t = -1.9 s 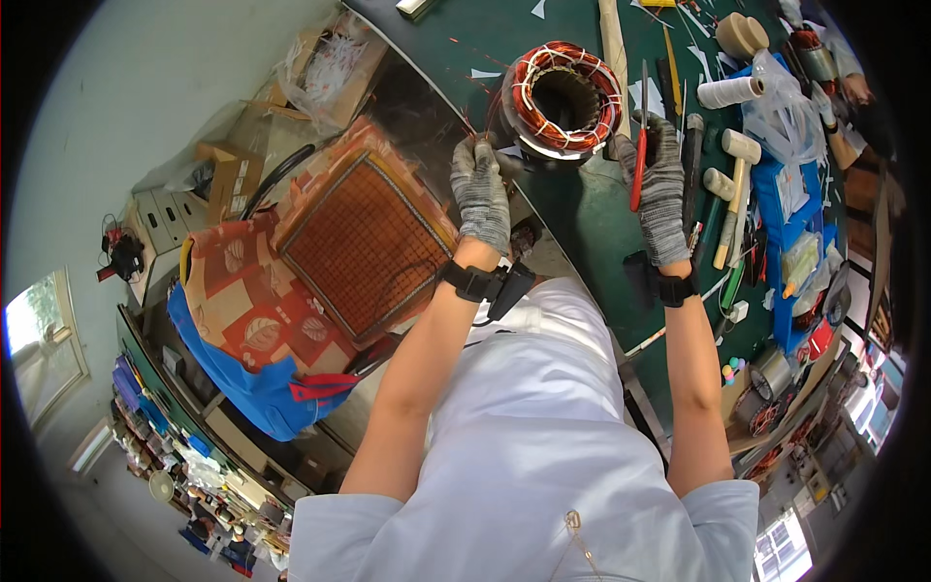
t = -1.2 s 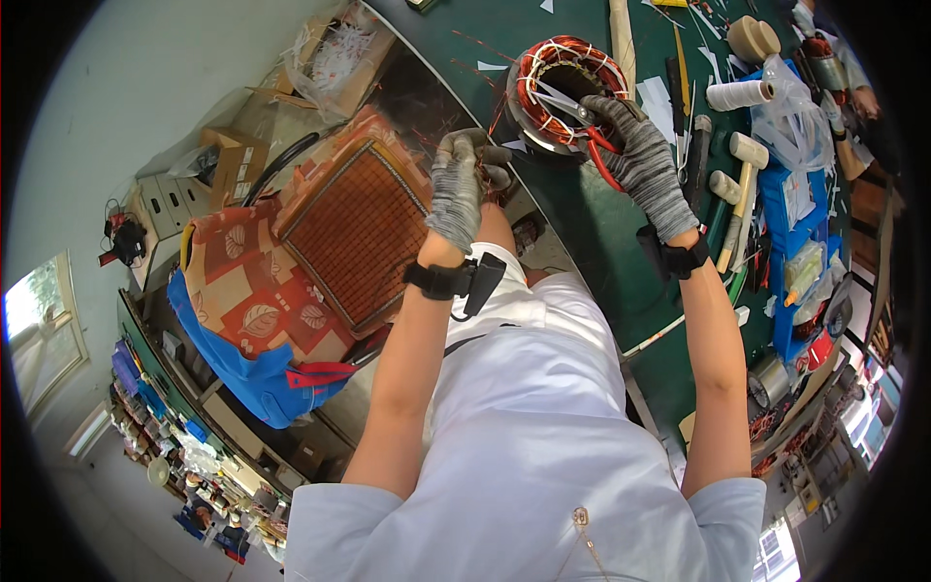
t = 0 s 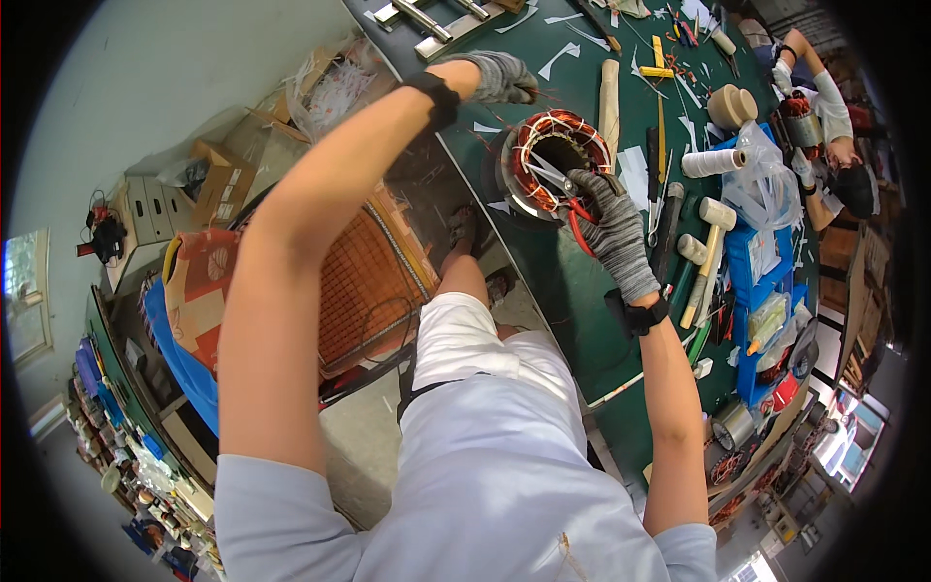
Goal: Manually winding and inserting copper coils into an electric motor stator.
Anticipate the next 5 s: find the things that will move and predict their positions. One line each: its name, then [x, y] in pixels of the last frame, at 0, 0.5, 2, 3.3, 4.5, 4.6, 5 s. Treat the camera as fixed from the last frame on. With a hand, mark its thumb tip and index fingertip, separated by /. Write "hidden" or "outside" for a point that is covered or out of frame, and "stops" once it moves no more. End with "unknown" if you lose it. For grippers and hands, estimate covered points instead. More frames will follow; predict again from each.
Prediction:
red-handled scissors: [570, 201] [571, 199] [587, 242] [596, 244] [596, 168] [606, 156] [599, 166]
bunch of copper wire ends: hidden hidden hidden hidden [480, 260] [486, 257] [500, 216]
left hand: [522, 101]/[530, 97] [478, 211]/[489, 217] [545, 232]/[554, 231] [526, 256]/[528, 255] [450, 284]/[448, 277] [462, 276]/[459, 267] [477, 221]/[472, 198]
right hand: [570, 213]/[574, 177] [571, 208]/[577, 173] [598, 245]/[590, 217] [606, 248]/[595, 228] [584, 162]/[606, 135] [594, 154]/[606, 125] [590, 160]/[612, 142]

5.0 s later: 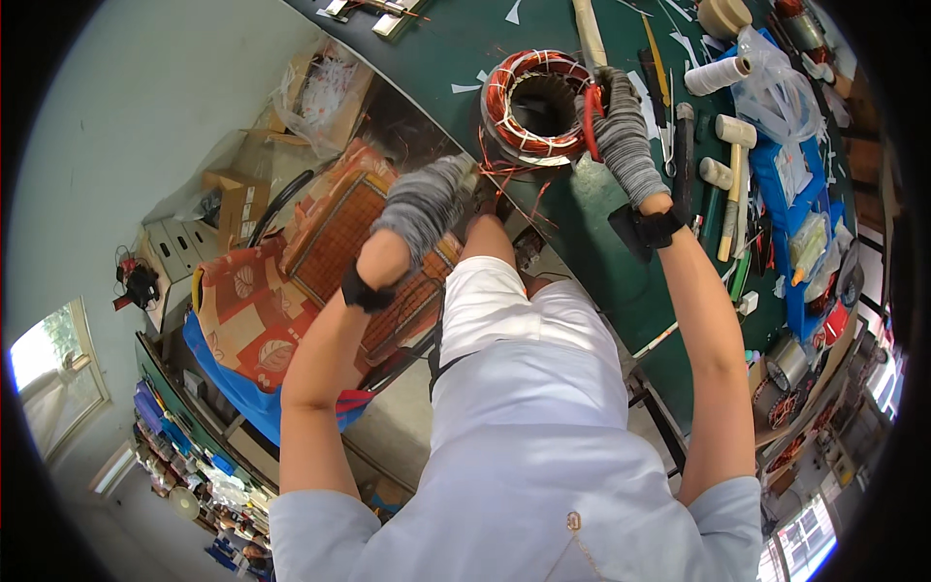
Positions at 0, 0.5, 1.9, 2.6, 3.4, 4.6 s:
red-handled scissors: [591, 102] [586, 71] [494, 224] [508, 223] [501, 229] [469, 226]
bunch of copper wire ends: [495, 176] [497, 158] [463, 166] [438, 169] [431, 160] [410, 191]
left hand: [471, 186]/[463, 163] [482, 156]/[483, 156] [465, 189]/[458, 173] [457, 180]/[457, 183] [438, 171]/[434, 178] [418, 208]/[420, 193]
right hand: [579, 97]/[599, 74] [590, 80]/[585, 46] [478, 226]/[483, 221] [493, 231]/[494, 232] [481, 245]/[484, 239] [453, 235]/[458, 227]

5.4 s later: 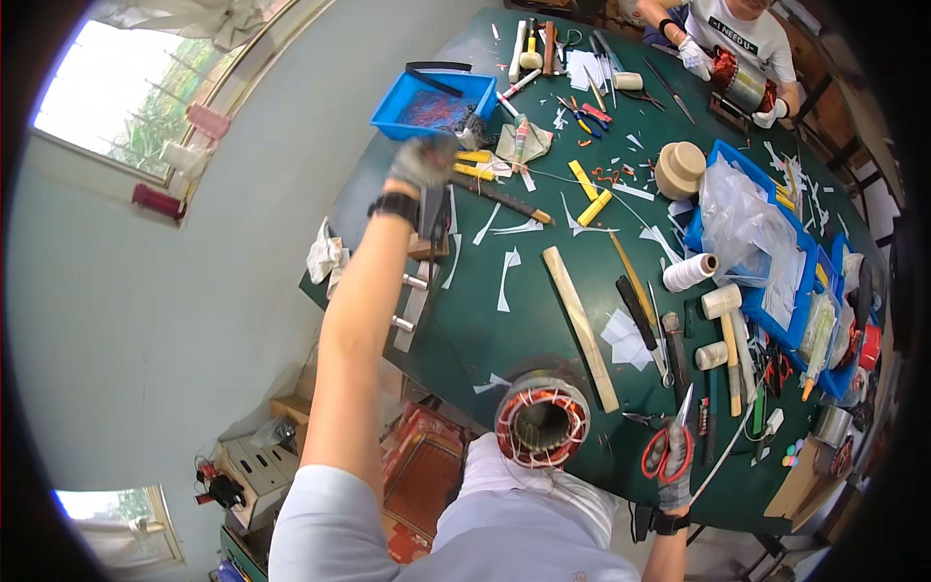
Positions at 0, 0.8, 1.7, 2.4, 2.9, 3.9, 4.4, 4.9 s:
red-handled scissors: [672, 442] [637, 431] [651, 421] [651, 421] [653, 390] [607, 479] [607, 468] [607, 465]
left hand: [419, 135]/[440, 128] [479, 424]/[481, 417] [523, 442]/[537, 441] [558, 432]/[572, 421] [566, 438]/[569, 424] [558, 444]/[562, 440] [561, 450]/[565, 446] [542, 457]/[540, 443]
right hand: [676, 427]/[665, 426] [613, 388]/[604, 368] [567, 447]/[552, 449] [570, 457]/[570, 441] [655, 394]/[663, 369] [600, 488]/[600, 475] [601, 479]/[604, 463] [599, 472]/[596, 455]

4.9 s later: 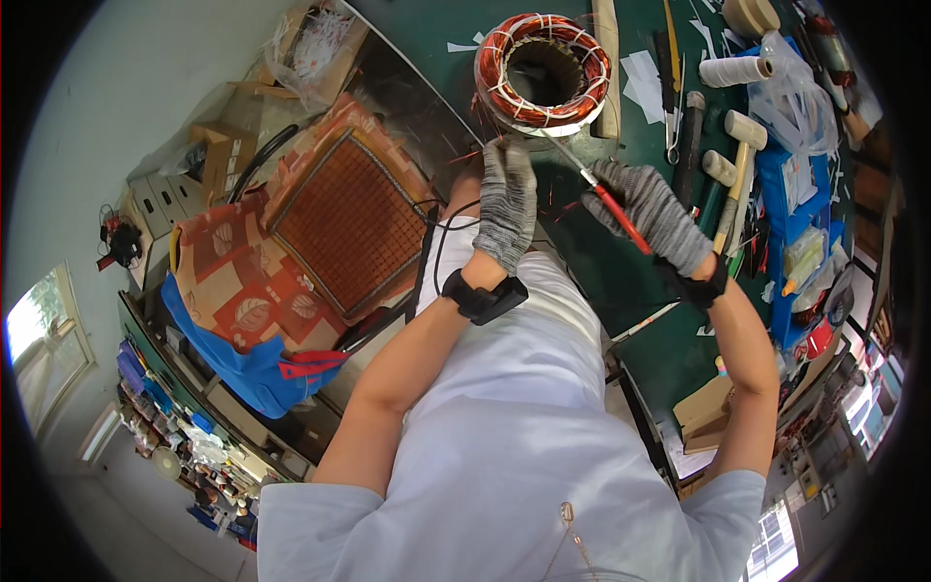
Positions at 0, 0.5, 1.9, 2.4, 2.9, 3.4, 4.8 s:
red-handled scissors: [602, 194] [597, 159] [712, 213] [669, 197] [662, 107] stops
left hand: [519, 145]/[514, 137] [534, 154]/[526, 138] outside outside [491, 147]/[497, 152] unknown
right hand: [590, 199]/[590, 176] [591, 171]/[597, 137] [722, 199]/[708, 191] [656, 190]/[677, 185] [593, 134]/[612, 108] [693, 198]/[689, 183] [642, 185]/[652, 178]

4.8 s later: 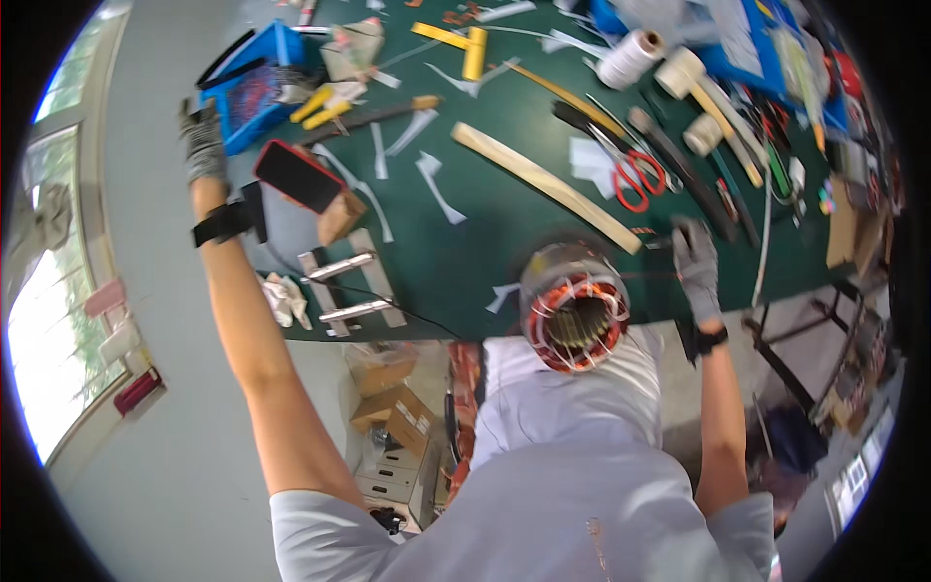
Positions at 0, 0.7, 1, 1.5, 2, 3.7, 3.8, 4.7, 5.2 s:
copper-wound motor stator: [575, 308] [575, 308] [575, 308] [575, 308] [575, 308] [575, 308] [569, 309] [549, 286] [552, 297]
red-handled scissors: [631, 170] [618, 167] [658, 239] [632, 312] [661, 238] [659, 211] stops
left hand: [226, 109]/[217, 99] [626, 277]/[635, 256] [558, 206]/[558, 205] [532, 227]/[537, 218] [548, 218]/[554, 200] [467, 290]/[446, 268] [522, 296]/[491, 266] [583, 492]/[594, 475] [495, 269]/[523, 259]
right hand: [676, 235]/[677, 222] [632, 177]/[623, 140] [644, 245]/[655, 214] [630, 307]/[627, 284] [651, 246]/[658, 213] [692, 328]/[684, 329] [696, 324]/[688, 324] [601, 332]/[602, 296] [611, 296]/[607, 271]

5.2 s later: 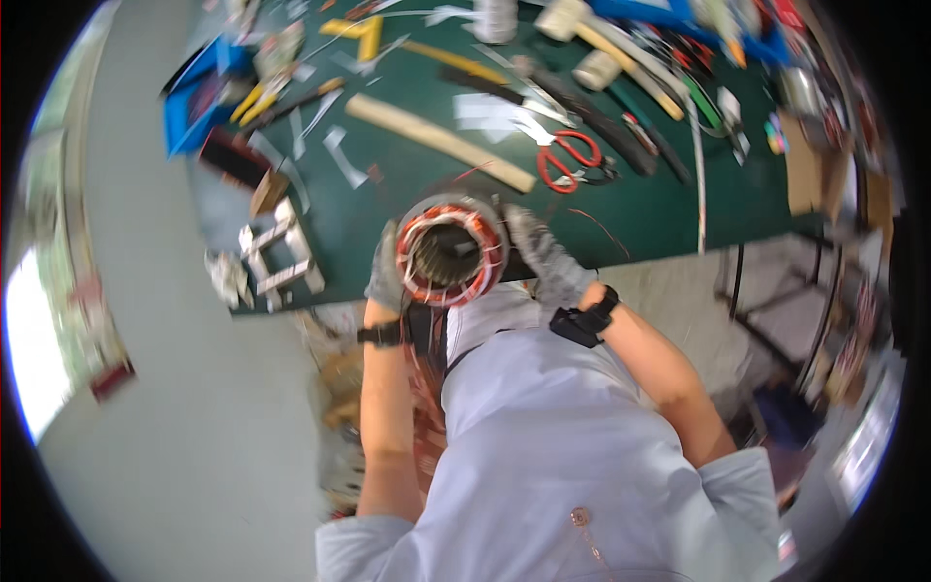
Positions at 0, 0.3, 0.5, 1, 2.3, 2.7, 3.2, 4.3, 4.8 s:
copper-wound motor stator: [451, 250] [418, 268] [438, 265] [656, 314] [827, 394] [816, 373] [828, 373] stops
right hand: [510, 242]/[502, 217] [458, 228]/[469, 216] [477, 208]/[478, 213] [689, 274]/[671, 268] [813, 394]/[815, 382] [823, 361]/[821, 355] [812, 379]/[808, 370] [781, 287]/[777, 281] [826, 198]/[831, 187]

